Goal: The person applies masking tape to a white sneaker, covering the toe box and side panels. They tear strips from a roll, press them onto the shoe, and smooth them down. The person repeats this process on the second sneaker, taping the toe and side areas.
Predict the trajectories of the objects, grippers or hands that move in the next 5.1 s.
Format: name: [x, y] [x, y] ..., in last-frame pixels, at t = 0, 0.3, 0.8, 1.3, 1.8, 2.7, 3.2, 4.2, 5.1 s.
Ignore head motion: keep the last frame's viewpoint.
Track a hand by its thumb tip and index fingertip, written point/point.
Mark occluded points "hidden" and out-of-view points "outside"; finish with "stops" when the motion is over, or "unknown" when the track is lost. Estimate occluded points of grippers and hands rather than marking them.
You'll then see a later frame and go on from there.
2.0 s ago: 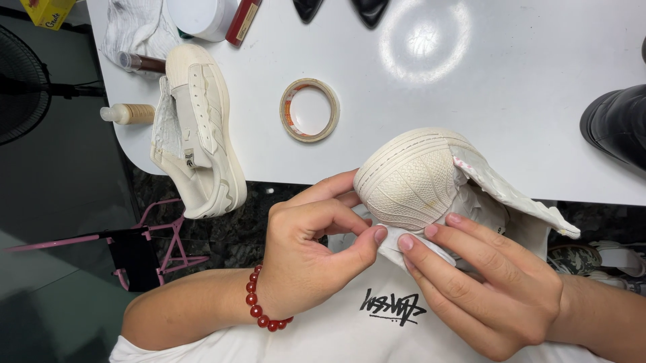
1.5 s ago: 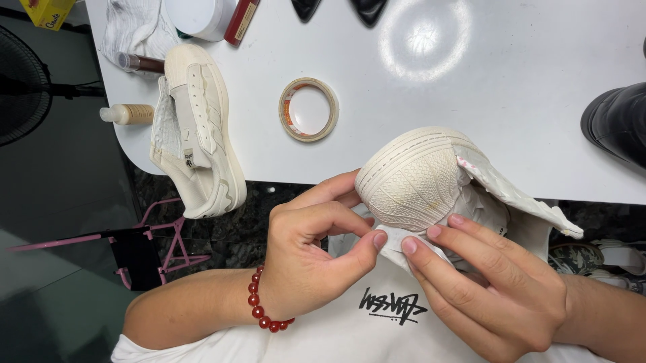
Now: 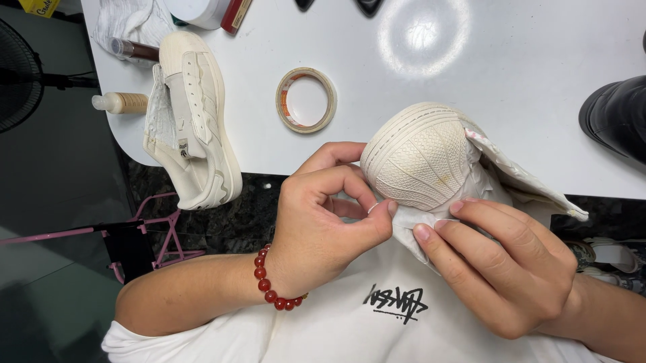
white shell-toe sneaker with yellow toe stain: [464, 187] [468, 187] [469, 191] [483, 202] [493, 197] [488, 197] [491, 194] [486, 194] [482, 193]
left hand: [393, 207]/[377, 210] [397, 209]/[387, 207] [384, 211]/[372, 216] [408, 233]/[402, 188] [412, 215]/[418, 238] [408, 214]/[431, 219] [407, 203]/[427, 222] [402, 198]/[418, 207] [396, 192]/[424, 206]
right hand: [432, 237]/[421, 222] [437, 238]/[428, 226] [432, 242]/[426, 230] [446, 248]/[455, 240] [449, 252]/[457, 242] [448, 241]/[449, 236] [454, 233]/[448, 225] [442, 229]/[445, 229] [451, 240]/[448, 226]

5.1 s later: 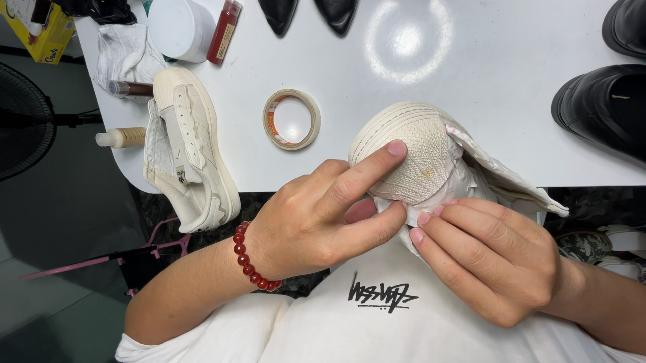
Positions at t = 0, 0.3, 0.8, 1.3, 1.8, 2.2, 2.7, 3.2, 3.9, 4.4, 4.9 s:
white shell-toe sneaker with yellow toe stain: [448, 186] [446, 183] [443, 182] [442, 185] [437, 181] [440, 184] [441, 181] [433, 168] [430, 168] [434, 168] [436, 159]
left hand: [368, 194]/[393, 204] [366, 192]/[400, 203] [365, 190]/[385, 199] [369, 204]/[378, 196] [365, 182]/[377, 171] [383, 188]/[386, 183] [361, 195]/[379, 180] [350, 166]/[361, 159] [355, 163]/[358, 159] [371, 157]/[369, 152] [359, 137]/[370, 127]
right hand: [427, 234]/[419, 221] [422, 233]/[414, 218] [430, 230]/[426, 214] [427, 234]/[417, 218] [419, 229]/[411, 217] [413, 219]/[401, 199] [414, 217]/[398, 197] [414, 203]/[392, 172] [408, 206]/[396, 180] [410, 194]/[390, 161] [463, 156]/[456, 128]

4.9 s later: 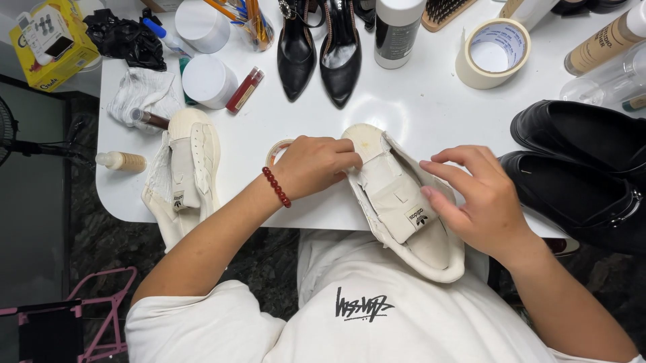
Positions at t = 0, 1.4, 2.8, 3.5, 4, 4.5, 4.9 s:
white shell-toe sneaker with yellow toe stain: [403, 200] [376, 202] [390, 192] [393, 187] [389, 189] [397, 178] [366, 159]
left hand: [345, 176]/[355, 168] [340, 188]/[329, 163] [337, 158]/[340, 163] [345, 172]/[354, 176] [340, 171]/[343, 172] [326, 172]/[331, 117] [328, 201]/[302, 103]
right hand: [426, 189]/[423, 167] [351, 189]/[340, 157] [376, 134]/[393, 136] [371, 124]/[385, 131] [379, 145]/[388, 132] [409, 141]/[405, 129] [420, 132]/[430, 115]

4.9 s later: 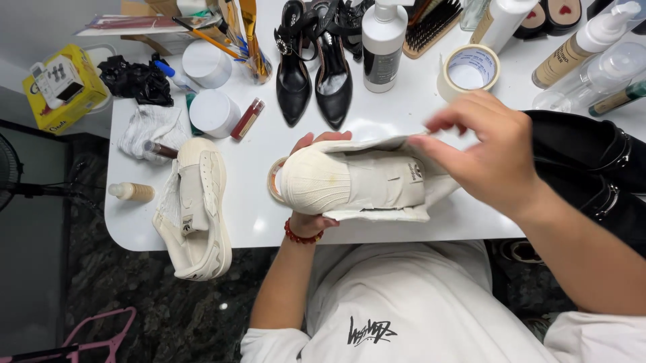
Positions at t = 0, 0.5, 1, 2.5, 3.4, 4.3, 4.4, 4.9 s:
white shell-toe sneaker with yellow toe stain: [371, 182] [366, 187] [364, 160] [386, 207] [371, 188] [358, 189] [360, 189] [380, 196]
left hand: [339, 223]/[309, 134] [333, 237]/[296, 154] [291, 195]/[291, 138] [394, 265]/[326, 219] [376, 244]/[314, 188] [362, 229]/[304, 188] [364, 236]/[306, 190] [384, 255]/[314, 205]
right hand: [418, 154]/[425, 140] [432, 182]/[451, 164] [442, 199]/[455, 135] [392, 264]/[385, 246] [375, 233]/[368, 217] [353, 215]/[346, 210] [359, 219]/[351, 216] [392, 253]/[410, 241]

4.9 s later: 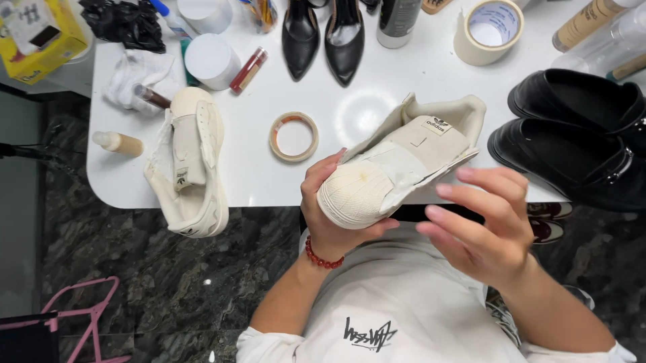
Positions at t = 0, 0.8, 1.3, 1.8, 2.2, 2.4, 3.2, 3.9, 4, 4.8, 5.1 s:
white shell-toe sneaker with yellow toe stain: [402, 161] [393, 177] [397, 178] [363, 200] [327, 235] [335, 222] [310, 163] [211, 163] [205, 164] [211, 152] [211, 152]
white shell-toe sneaker: [189, 163] [189, 163] [189, 163] [189, 163] [189, 163] [189, 163] [197, 183] [162, 273] [172, 274] [395, 154] [401, 146]
left hand: [400, 225]/[332, 167] [402, 240]/[338, 176] [388, 245]/[334, 187] [341, 255]/[289, 200] [242, 210]/[269, 143] [257, 194]/[288, 136] [172, 190]/[166, 176] [138, 299]/[131, 280] [145, 303]/[142, 283] [365, 153]/[357, 138] [331, 212]/[325, 217]
right hand: [417, 218]/[437, 206] [399, 225]/[401, 214] [399, 242]/[392, 231] [381, 268]/[365, 226] [388, 262]/[351, 203] [371, 268]/[358, 193] [338, 187]/[324, 143] [210, 164]/[229, 136] [228, 182]/[237, 146] [452, 209]/[458, 214] [468, 247]/[482, 262]

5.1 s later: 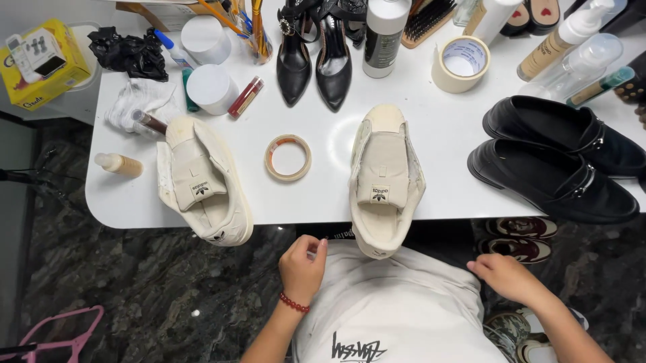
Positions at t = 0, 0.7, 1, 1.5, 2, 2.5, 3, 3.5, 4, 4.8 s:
narrow masking tape roll with orange core: [288, 158] [288, 158] [294, 156] [352, 140] [392, 103] [383, 114] [399, 98] [405, 187] [389, 226] [381, 250]
left hand: [325, 240]/[319, 246] [315, 191]/[299, 170] [313, 168]/[309, 160] [346, 147]/[351, 134] [358, 149]/[354, 132] [346, 148]/[355, 137] [355, 144]/[349, 131] [385, 196]/[385, 176] [394, 250]/[391, 222] [408, 291]/[398, 268]
right hand: [461, 270]/[476, 284] [460, 147]/[458, 150] [413, 124]/[412, 110] [379, 126]/[367, 96] [413, 96]/[404, 91] [402, 113]/[391, 105] [408, 99]/[412, 85] [428, 193]/[432, 162] [423, 230]/[433, 206] [422, 261]/[422, 238]

